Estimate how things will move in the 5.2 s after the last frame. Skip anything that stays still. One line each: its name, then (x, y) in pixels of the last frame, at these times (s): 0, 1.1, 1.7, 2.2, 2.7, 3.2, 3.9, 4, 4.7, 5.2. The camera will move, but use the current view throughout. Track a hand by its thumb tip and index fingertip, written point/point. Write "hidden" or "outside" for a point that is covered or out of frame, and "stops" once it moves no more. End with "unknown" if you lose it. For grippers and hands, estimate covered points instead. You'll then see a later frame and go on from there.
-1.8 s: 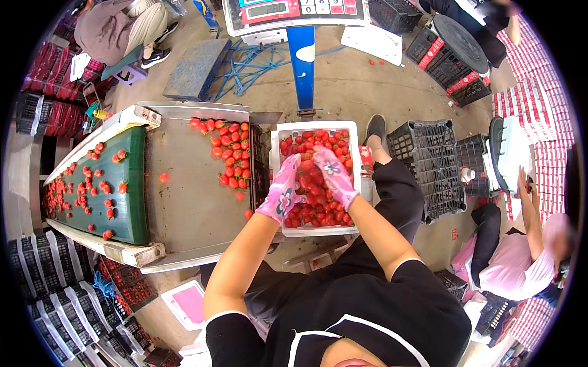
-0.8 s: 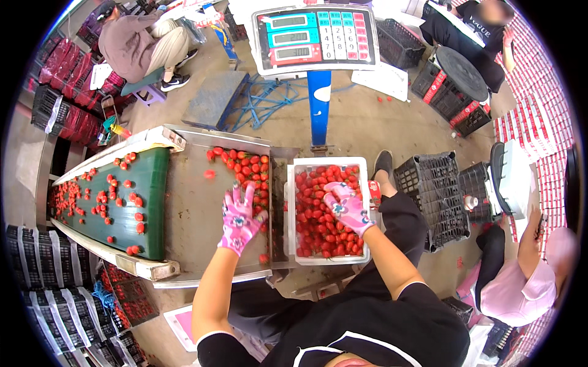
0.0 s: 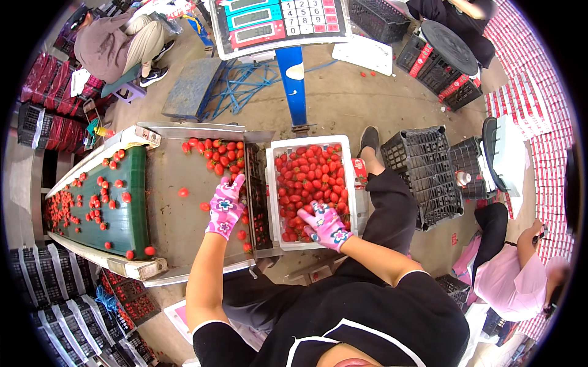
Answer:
white foam box of tomatoes: (311, 193) (311, 193) (311, 193) (311, 193) (306, 194) (310, 194) (312, 197) (316, 196) (403, 166) (447, 170)
handful of cherry tomatoes: (235, 191) (282, 187) (310, 191) hidden hidden hidden hidden hidden hidden hidden
left hand: (239, 204)/(241, 176) (292, 193)/(285, 174) (319, 192)/(310, 184) (332, 206)/(318, 170) (323, 258)/(323, 255) (312, 236)/(311, 234) (310, 241)/(309, 239) (311, 241)/(311, 239) (368, 213)/(356, 202) (308, 250)/(311, 243)
right hand: (308, 227)/(303, 211) (340, 186)/(342, 175) (347, 184)/(350, 177) (358, 184)/(361, 176) (340, 195)/(344, 183) (341, 198)/(343, 186) (341, 202)/(340, 195) (343, 202)/(342, 194) (422, 200)/(424, 193) (455, 194)/(453, 195)

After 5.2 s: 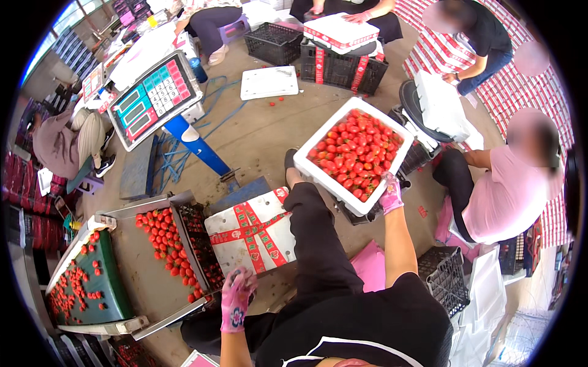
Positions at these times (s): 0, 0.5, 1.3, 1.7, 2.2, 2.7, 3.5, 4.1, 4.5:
white foam box of tomatoes: (355, 154) (361, 157) (345, 167) stops
white foam box with pink liner: (198, 361) (198, 361) (210, 363) (206, 366) (81, 301) (257, 213) (247, 224) stops
metal chute gate with handle: (189, 248) (189, 248) (189, 248) (189, 248) (189, 248) (189, 248) (200, 247) (214, 245) (203, 246)
left hand: (238, 277)/(241, 271) (190, 338)/(188, 336) (238, 352)/(226, 361) (224, 355)/(221, 361) (144, 332)/(133, 332) (251, 279)/(250, 268) (245, 289)/(238, 287) (262, 286)/(256, 279) (234, 283)/(227, 274)
right hand: (380, 171)/(378, 173) (388, 175)/(385, 171) (303, 167)/(298, 160) (266, 205)/(260, 203) (230, 227)/(222, 220) (313, 190)/(313, 179) (267, 210)/(267, 199) (260, 214)/(261, 198) (260, 213)/(262, 199)

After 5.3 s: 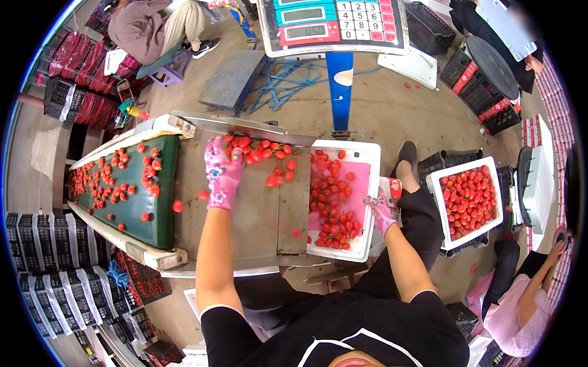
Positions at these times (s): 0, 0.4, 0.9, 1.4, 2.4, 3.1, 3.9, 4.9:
left hand: (241, 149)/(224, 138) (296, 172)/(291, 157) (330, 279)/(330, 261) (329, 279)/(325, 275) (296, 268)/(298, 262) (295, 265)/(295, 256) (286, 283)/(298, 279) (284, 276)/(291, 273)
right hand: (364, 200)/(370, 185) (363, 201)/(370, 186) (362, 198)/(370, 182) (363, 198)/(368, 181) (354, 167)/(351, 160) (359, 178)/(361, 172) (347, 220)/(345, 204) (334, 205)/(333, 194)

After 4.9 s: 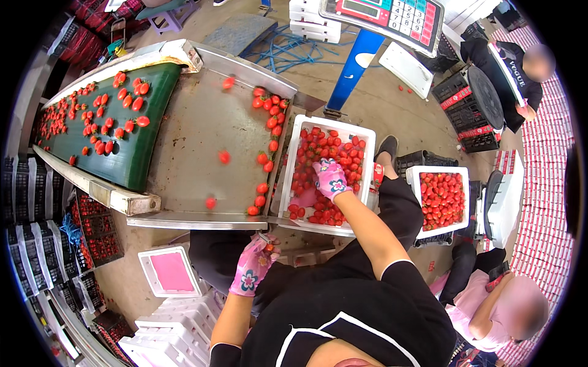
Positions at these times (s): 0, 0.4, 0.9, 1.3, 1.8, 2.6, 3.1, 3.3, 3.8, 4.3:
small bunch of cherry tomatoes: (269, 247) (275, 250) (283, 251) (306, 247) (322, 225) hidden hidden hidden hidden hidden
left hand: (263, 239)/(271, 238) (269, 244)/(277, 243) (276, 244)/(285, 243) (291, 237)/(309, 235) (309, 207)/(326, 216) (211, 210)/(222, 196) (261, 225)/(261, 233) (269, 230)/(275, 229) (272, 239)/(282, 234) (265, 243)/(254, 234)
right hand: (317, 177)/(317, 165) (309, 179)/(307, 171) (299, 192)/(304, 182) (303, 249)/(308, 239) (338, 212)/(340, 216) (308, 252)/(307, 244) (318, 366)/outside outside outside (358, 183)/(369, 168)

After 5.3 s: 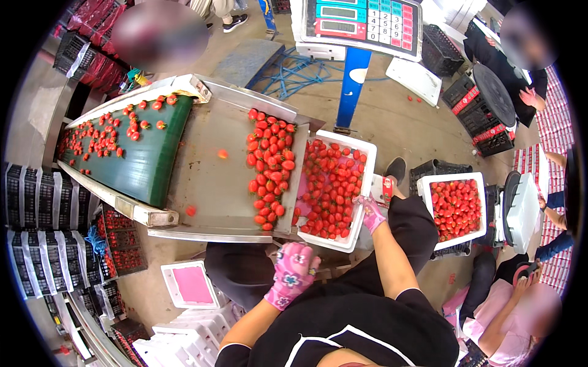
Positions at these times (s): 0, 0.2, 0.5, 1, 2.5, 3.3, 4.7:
metal chute gate with handle: (294, 180) (292, 182) (306, 165) (306, 165) (306, 165) (294, 180) (293, 174)
left hand: (316, 259)/(310, 253) (318, 258)/(315, 250) (308, 248)/(308, 236) (301, 192)/(301, 178) (310, 200)/(303, 181) (314, 252)/(312, 246) (287, 247)/(284, 243)
right hand: (359, 196)/(360, 187) (354, 193)/(354, 181) (353, 195)/(354, 183) (353, 194)/(354, 183) (356, 195)/(359, 180) (358, 196)/(362, 180) (323, 185)/(323, 170)

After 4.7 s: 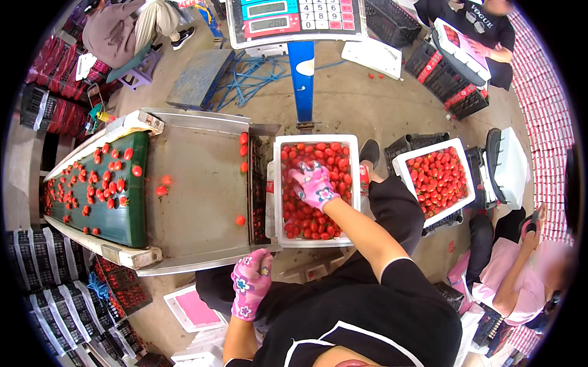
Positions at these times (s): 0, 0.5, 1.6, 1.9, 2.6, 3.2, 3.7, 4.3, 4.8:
metal chute gate with handle: (251, 188) (251, 192) (249, 206) (247, 202) (241, 207) stops
double handful of cherry tomatoes: hidden hidden hidden hidden hidden (235, 181) (215, 150) (200, 151) (304, 171)
left hand: (269, 256)/(265, 253) (270, 254)/(267, 250) (271, 253)/(269, 249) (273, 252)/(269, 248) (243, 231)/(227, 215) (237, 198)/(238, 196) (208, 149)/(220, 139) (190, 153)/(200, 142) (296, 155)/(294, 148)
right hand: (297, 186)/(294, 171) (310, 201)/(309, 186) (301, 243)/(291, 232) (317, 235)/(309, 223) (269, 194)/(261, 182) (226, 161)/(224, 136) (220, 156)/(220, 139) (198, 162)/(204, 143) (297, 162)/(305, 146)

